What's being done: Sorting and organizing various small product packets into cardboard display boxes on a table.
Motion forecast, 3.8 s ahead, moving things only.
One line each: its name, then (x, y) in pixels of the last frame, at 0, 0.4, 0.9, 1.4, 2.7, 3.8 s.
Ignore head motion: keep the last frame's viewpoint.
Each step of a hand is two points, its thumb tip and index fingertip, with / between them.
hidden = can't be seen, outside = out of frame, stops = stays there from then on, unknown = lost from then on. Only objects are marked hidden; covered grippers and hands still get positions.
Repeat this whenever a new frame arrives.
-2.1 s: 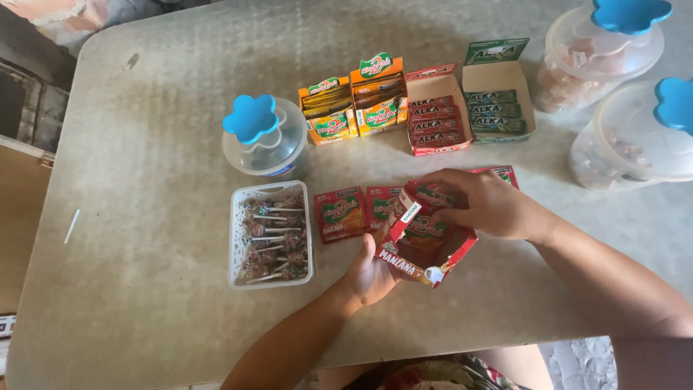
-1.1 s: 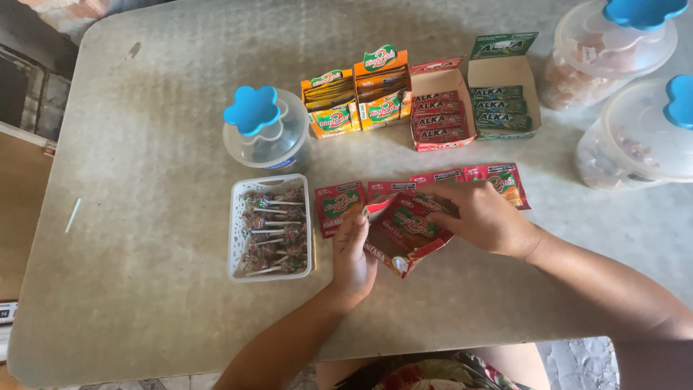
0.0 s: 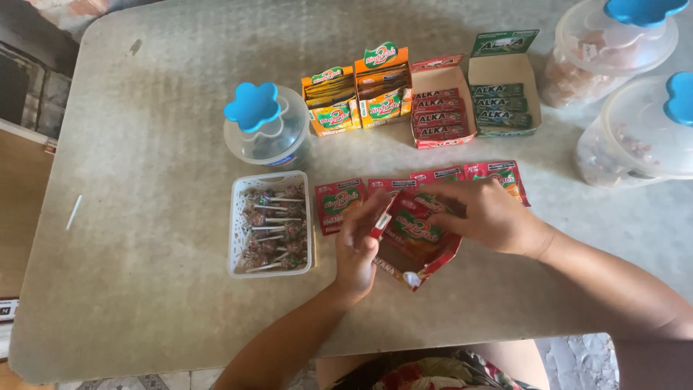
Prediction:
red Manzana display box: (417, 238) (424, 219) (406, 209) (406, 208) (431, 227) (400, 208)
red Manzana drink packet: (416, 231) (422, 214) (407, 207) (406, 205) (425, 223) hidden
red Manzana drink packet: (498, 182) (497, 185) (497, 187) (506, 182) (468, 189) (401, 206)
red Manzana drink packet: (439, 178) (439, 178) (439, 178) (439, 178) hidden (477, 180)
left hand: (373, 240)/(376, 197) (400, 253)/(387, 193) (375, 224)/(385, 191) (371, 222)/(386, 189) (402, 246)/(394, 205) (363, 225)/(373, 185)
right hand: (432, 220)/(421, 191) (438, 204)/(431, 161) (497, 202)/(492, 155) (505, 178)/(501, 175) (459, 206)/(471, 178) (461, 200)/(457, 175)

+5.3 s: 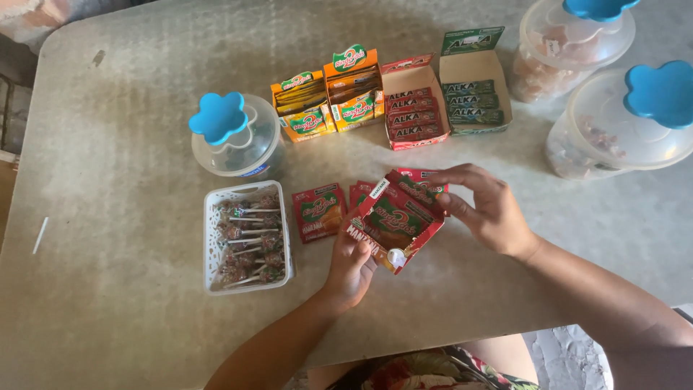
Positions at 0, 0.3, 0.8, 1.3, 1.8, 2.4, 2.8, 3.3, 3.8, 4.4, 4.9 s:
red Manzana display box: (397, 222) (362, 202) (369, 205) (367, 206) (371, 207) (391, 215) (393, 219) (354, 199) (371, 206) (355, 200) (353, 200)
red Manzana drink packet: (395, 220) (362, 201) (368, 203) (366, 204) (369, 205) (388, 214) (380, 224) hidden hidden hidden hidden
red Manzana drink packet: (424, 180) (424, 191) (439, 197) (447, 169) (454, 149) (445, 161) (411, 191) (357, 186) (370, 205) (355, 198) (353, 198)
red Manzana drink packet: (361, 193) (361, 193) (361, 193) (361, 193) (361, 193) (361, 193) (361, 193) (361, 193) (377, 210) (394, 227) (446, 163)
left hand: (369, 241)/(367, 199) (336, 226)/(336, 190) (341, 226)/(341, 190) (339, 225)/(343, 193) (341, 225)/(344, 191) (363, 234)/(361, 205) (361, 234)/(363, 203) (312, 220)/(329, 194) (343, 235)/(348, 190) (329, 225)/(331, 189) (325, 225)/(332, 190)
right hand: (440, 196)/(432, 179) (422, 210)/(430, 160) (435, 211)/(438, 169) (453, 172)/(450, 136) (469, 148)/(456, 126) (460, 179)/(461, 130) (455, 212)/(449, 142) (413, 215)/(414, 175) (394, 217)/(404, 198) (397, 208)/(400, 193) (454, 150)/(444, 150)

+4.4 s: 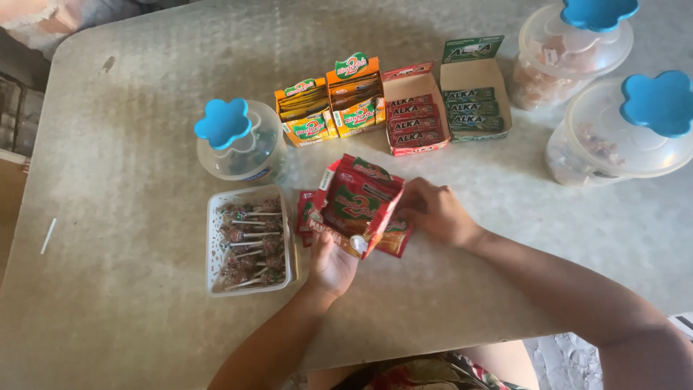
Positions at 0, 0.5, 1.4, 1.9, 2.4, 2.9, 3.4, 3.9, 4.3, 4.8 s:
red Manzana display box: (356, 206) (354, 206) (366, 210) (395, 226) (357, 208) (346, 202) (353, 204) (358, 205) (376, 212) (354, 204)
red Manzana drink packet: (356, 204) (354, 204) (365, 209) (391, 225) hidden hidden hidden hidden hidden hidden
red Manzana drink packet: (394, 233) (446, 170) (453, 158) (424, 183) (356, 204) (345, 201) (352, 202) (356, 203) (373, 211) hidden
red Manzana drink packet: hidden (397, 221) (397, 221) (397, 221) (397, 221) (394, 210) (431, 174) (424, 174) (413, 146) (348, 205)
left hand: (330, 230)/(333, 194) (326, 230)/(334, 195) (339, 230)/(351, 203) (368, 247)/(365, 210) (332, 232)/(339, 193) (321, 226)/(327, 192) (326, 229)/(333, 196) (332, 228)/(340, 201) (355, 234)/(351, 210) (330, 229)/(333, 190)
right hand: (398, 214)/(401, 199) (455, 157)/(445, 156) (458, 167)/(460, 132) (444, 199)/(443, 160) (428, 203)/(429, 164) (382, 230)/(386, 179) (445, 167)/(437, 150) (433, 170)/(426, 149) (418, 159)/(439, 120) (415, 157)/(409, 146)

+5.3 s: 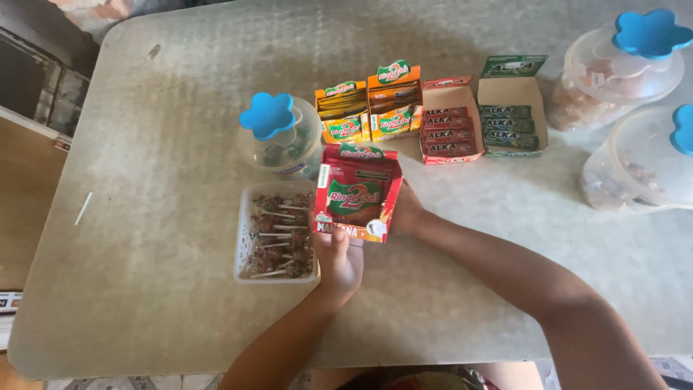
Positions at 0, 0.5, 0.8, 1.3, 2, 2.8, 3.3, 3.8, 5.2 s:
red Manzana display box: (356, 195) (372, 202) (390, 208) (413, 217) (416, 222) (440, 270) (418, 226) (418, 221) (415, 218)
red Manzana drink packet: (355, 197) (371, 205) (390, 209) (413, 216) hidden hidden hidden hidden hidden
red Manzana drink packet: (379, 182) (409, 157) (472, 175) (483, 161) (421, 215) (435, 264) (421, 221) (425, 213) hidden
red Manzana drink packet: (352, 230) (352, 230) (352, 230) (352, 230) (352, 230) (370, 217) (478, 165) (484, 162) (418, 212)
left hand: (341, 227)/(324, 185) (351, 234)/(341, 193) (372, 231)/(361, 198) (394, 234)/(381, 208) (392, 241)/(383, 208) (391, 279)/(416, 233) (389, 241)/(393, 215) (395, 236)/(390, 211) (398, 241)/(382, 204)
right hand: (374, 194)/(371, 175) (415, 175)/(416, 159) (477, 177)/(473, 169) (482, 175)/(491, 144) (479, 194)/(461, 175) (372, 229)/(374, 202) (491, 165)/(481, 151) (489, 180)/(478, 147) (446, 248)/(465, 162)

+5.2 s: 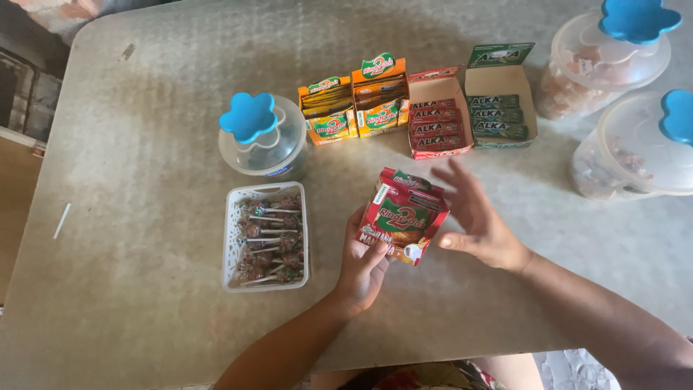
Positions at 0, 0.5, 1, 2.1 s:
red Manzana display box: (403, 217) (406, 215) (409, 216) (361, 161)
red Manzana drink packet: (403, 214) (406, 220) (409, 220) (355, 164)
left hand: (386, 242)/(369, 204) (405, 245)/(375, 194) (402, 243)/(369, 195) (407, 280)/(409, 270)
right hand: (435, 248)/(451, 158) (436, 243)/(427, 184) (428, 245)/(420, 185) (383, 183)/(382, 139)

